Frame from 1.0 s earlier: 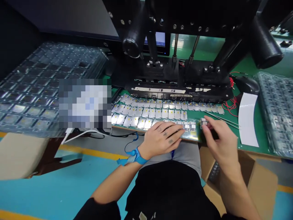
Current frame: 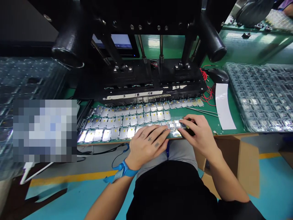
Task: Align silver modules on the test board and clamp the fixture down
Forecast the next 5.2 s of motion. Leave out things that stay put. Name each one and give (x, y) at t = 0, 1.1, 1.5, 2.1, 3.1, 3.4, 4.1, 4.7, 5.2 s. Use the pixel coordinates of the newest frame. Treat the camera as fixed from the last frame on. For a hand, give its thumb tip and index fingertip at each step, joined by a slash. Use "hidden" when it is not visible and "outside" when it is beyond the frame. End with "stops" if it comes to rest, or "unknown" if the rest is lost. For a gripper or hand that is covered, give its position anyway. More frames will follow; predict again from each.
long metal tweezers: (203, 111) (205, 110) (214, 108) (191, 126) (185, 132) (192, 133) (235, 90) (219, 163) (189, 150)
white sticker sheet: (223, 107) (223, 107) (223, 107) (223, 107) (223, 107) (223, 107) (221, 108) (187, 171) (148, 178)
left hand: (166, 138)/(170, 131) (167, 138)/(171, 131) (166, 141)/(171, 133) (156, 145)/(160, 142) (157, 145)/(159, 141) (156, 144)/(159, 142) (152, 146)/(157, 144) (170, 190)/(161, 151) (147, 148)/(145, 148)
right hand: (180, 129)/(179, 122) (208, 112)/(206, 110) (219, 111)/(216, 107) (179, 130)/(184, 127) (176, 134)/(187, 129) (187, 134)/(199, 133) (218, 101)/(228, 95) (188, 173)/(210, 169) (186, 158)/(178, 155)

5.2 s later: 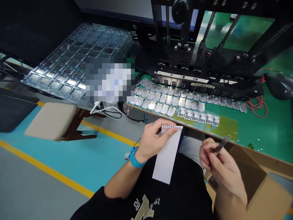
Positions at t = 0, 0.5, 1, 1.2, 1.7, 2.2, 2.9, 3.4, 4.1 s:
long metal tweezers: (219, 147) (231, 141) (225, 141) (224, 140) (217, 135) (218, 101) (212, 98) (212, 99) (213, 103)
white sticker sheet: (167, 154) (170, 157) (170, 156) (169, 156) (167, 155) (177, 128) (181, 128) stops
left hand: (176, 128)/(174, 127) (183, 135)/(180, 135) (183, 137)/(180, 137) (183, 137)/(180, 137) (180, 135)/(177, 135) (178, 130)/(179, 125) (181, 128)/(180, 125) stops
right hand: (210, 154)/(203, 148) (220, 142)/(221, 137) (212, 139)/(216, 137) (210, 137)/(215, 137) (204, 134)/(208, 135) (204, 98)/(209, 103) (199, 96)/(203, 101) (198, 97)/(202, 101) (198, 101)/(202, 104)

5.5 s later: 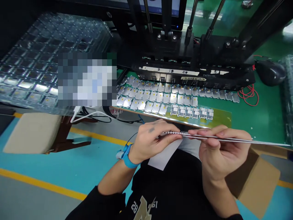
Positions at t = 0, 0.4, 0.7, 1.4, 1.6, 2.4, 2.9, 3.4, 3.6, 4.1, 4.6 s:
long metal tweezers: (233, 140) (235, 140) (231, 140) (230, 118) (220, 96) (213, 93) (214, 93) (215, 96) (215, 97) (238, 129) (238, 139)
white sticker sheet: (165, 153) (166, 153) (165, 153) (161, 145) (181, 128) (183, 126) (183, 126) (183, 126) (183, 126) (176, 130) (165, 152)
left hand: (183, 137)/(180, 134) (184, 138)/(181, 135) (182, 138)/(179, 134) (178, 129)/(176, 126) (182, 131)/(182, 127) (182, 129)/(183, 125) (182, 129)/(183, 125) (182, 129)/(183, 124) (182, 129)/(183, 124) (180, 132)/(179, 129) (184, 135)/(181, 132)
right hand: (206, 139)/(222, 135) (205, 138)/(221, 136) (202, 136)/(217, 135) (206, 116)/(217, 118) (198, 96)/(207, 100) (192, 96)/(200, 98) (191, 98)/(199, 98) (193, 99)/(200, 100) (192, 100)/(200, 100) (214, 124)/(227, 122) (212, 136)/(226, 135)

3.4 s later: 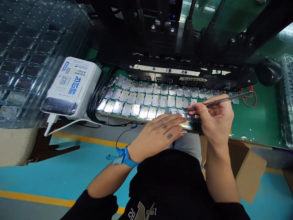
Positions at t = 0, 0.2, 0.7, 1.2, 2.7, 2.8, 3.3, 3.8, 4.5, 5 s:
long metal tweezers: (219, 101) (218, 101) (254, 146) (253, 158) (226, 98) (226, 98) (227, 101) stops
white sticker sheet: (183, 131) (183, 132) (177, 140) (167, 169) (188, 131) stops
left hand: (182, 135)/(182, 129) (182, 134)/(183, 130) (182, 143)/(180, 140) (187, 147)/(183, 143) (187, 133)/(187, 129) stops
right hand: (194, 103)/(202, 104) (193, 104)/(201, 104) (224, 139)/(239, 136) (222, 152)/(238, 152) (203, 101)/(210, 103) (202, 101)/(210, 103) (202, 103)/(209, 105) stops

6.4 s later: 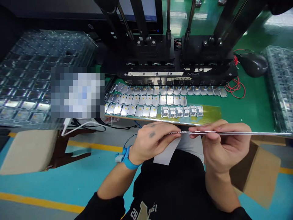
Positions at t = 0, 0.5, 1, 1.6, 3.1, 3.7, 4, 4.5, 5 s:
long metal tweezers: (233, 133) (237, 113) (216, 91) (216, 92) (244, 117) (213, 135) (211, 135) (213, 136) (251, 122)
white sticker sheet: (167, 150) (179, 130) hidden hidden (182, 127) (188, 155) (185, 158) (185, 161) (178, 155)
left hand: (180, 135)/(180, 133) (180, 131)/(182, 129) (183, 128)/(186, 125) (184, 127)/(186, 124) (182, 128)/(183, 125) (188, 134)/(188, 130) (189, 132)/(188, 131) (190, 134)/(186, 135) (184, 131)/(183, 132)
right hand: (206, 130)/(218, 131) (210, 110)/(218, 113) (198, 93)/(206, 95) (195, 96)/(203, 97) (229, 116)/(213, 123) (192, 133)/(189, 129) (192, 133)/(192, 137) (192, 134)/(191, 138) (236, 131)/(229, 120)

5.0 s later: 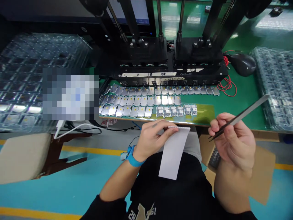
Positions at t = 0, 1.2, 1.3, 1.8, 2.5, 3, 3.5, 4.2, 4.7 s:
long metal tweezers: (239, 117) (228, 120) (227, 120) (234, 104) (216, 86) (214, 86) (217, 92) (218, 95) (218, 96)
white sticker sheet: (173, 153) (172, 153) (172, 153) (175, 141) (192, 128) stops
left hand: (178, 129)/(177, 130) (177, 130)/(176, 130) (177, 130)/(176, 130) (183, 132)/(182, 129) (190, 130)/(186, 126) stops
right hand: (226, 126)/(220, 116) (211, 121)/(216, 122) (211, 119)/(216, 121) (216, 103)/(219, 106) (200, 90)/(206, 93) (199, 91)/(204, 92) (196, 98)/(201, 97) (197, 100)/(202, 100) (196, 101)/(201, 100)

